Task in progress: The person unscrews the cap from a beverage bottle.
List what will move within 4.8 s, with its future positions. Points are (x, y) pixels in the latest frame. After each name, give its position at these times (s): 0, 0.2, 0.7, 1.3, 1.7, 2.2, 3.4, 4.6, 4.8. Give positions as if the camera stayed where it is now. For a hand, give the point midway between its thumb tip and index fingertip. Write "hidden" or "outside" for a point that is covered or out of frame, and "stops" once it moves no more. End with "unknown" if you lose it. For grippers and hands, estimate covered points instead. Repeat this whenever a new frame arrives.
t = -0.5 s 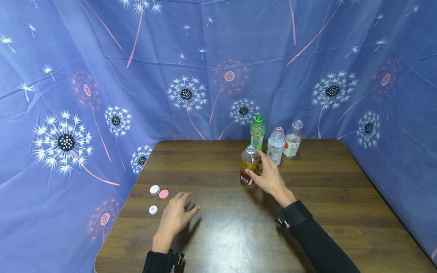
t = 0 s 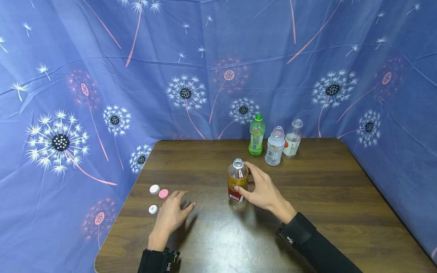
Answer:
tea bottle with yellow and red label: (238, 182) (232, 190) (225, 206) (227, 211) stops
white bottle cap with printed mark: (153, 209) (153, 209) (153, 209) (153, 209) (153, 209) (153, 207) (193, 188) (229, 197) (229, 197)
left hand: (191, 200) (188, 201) (177, 201) (158, 207) (156, 209) (154, 208) (198, 190) (236, 196) (236, 197)
right hand: (240, 177) (234, 185) (227, 202) (230, 208) stops

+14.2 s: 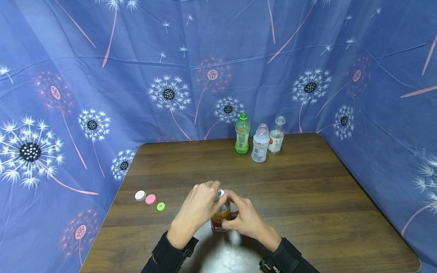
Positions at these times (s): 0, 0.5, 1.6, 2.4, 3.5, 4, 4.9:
tea bottle with yellow and red label: (221, 213) (221, 213) (220, 212) (220, 213) (274, 174) (298, 165) (327, 163)
white bottle cap with printed mark: (221, 193) (221, 193) (220, 194) (219, 194) (282, 155) (305, 147) (336, 146)
left hand: (224, 197) (225, 199) (225, 198) (224, 198) (199, 199) (189, 198) (178, 200)
right hand: (222, 210) (222, 209) (222, 208) (222, 208) (281, 169) (307, 160) (337, 158)

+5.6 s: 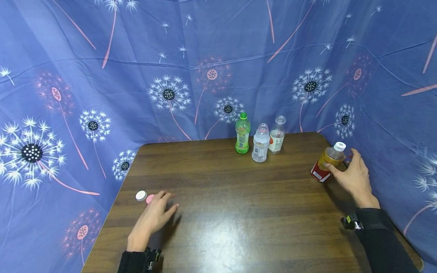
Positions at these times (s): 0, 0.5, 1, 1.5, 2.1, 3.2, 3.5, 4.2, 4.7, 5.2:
green plastic bottle: (242, 133) (242, 133) (242, 133) (242, 133) (242, 133) (241, 134) (241, 134) (241, 137) (239, 148) (239, 167)
left hand: (176, 203) (171, 207) (167, 211) (161, 209) (153, 210) (148, 212) (149, 211) (154, 212) (161, 208) (164, 205)
right hand: (346, 156) (356, 143) (328, 133) (280, 130) (246, 123) (244, 121) (244, 123) (243, 126) (240, 138) (241, 159)

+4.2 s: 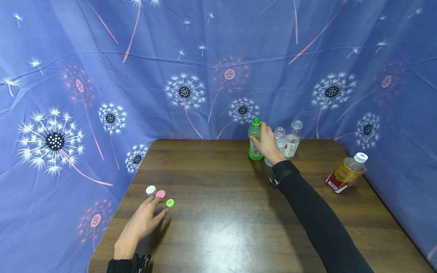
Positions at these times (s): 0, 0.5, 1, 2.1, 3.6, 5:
green plastic bottle: (255, 140) (253, 151) (253, 170) (253, 210) stops
lime green bottle cap: (170, 202) (170, 202) (170, 202) (174, 202) (186, 196) (238, 185)
left hand: (165, 208) (171, 205) (174, 202) (178, 204) (187, 201) (242, 188)
right hand: (258, 128) (255, 141) (255, 162) (255, 204) stops

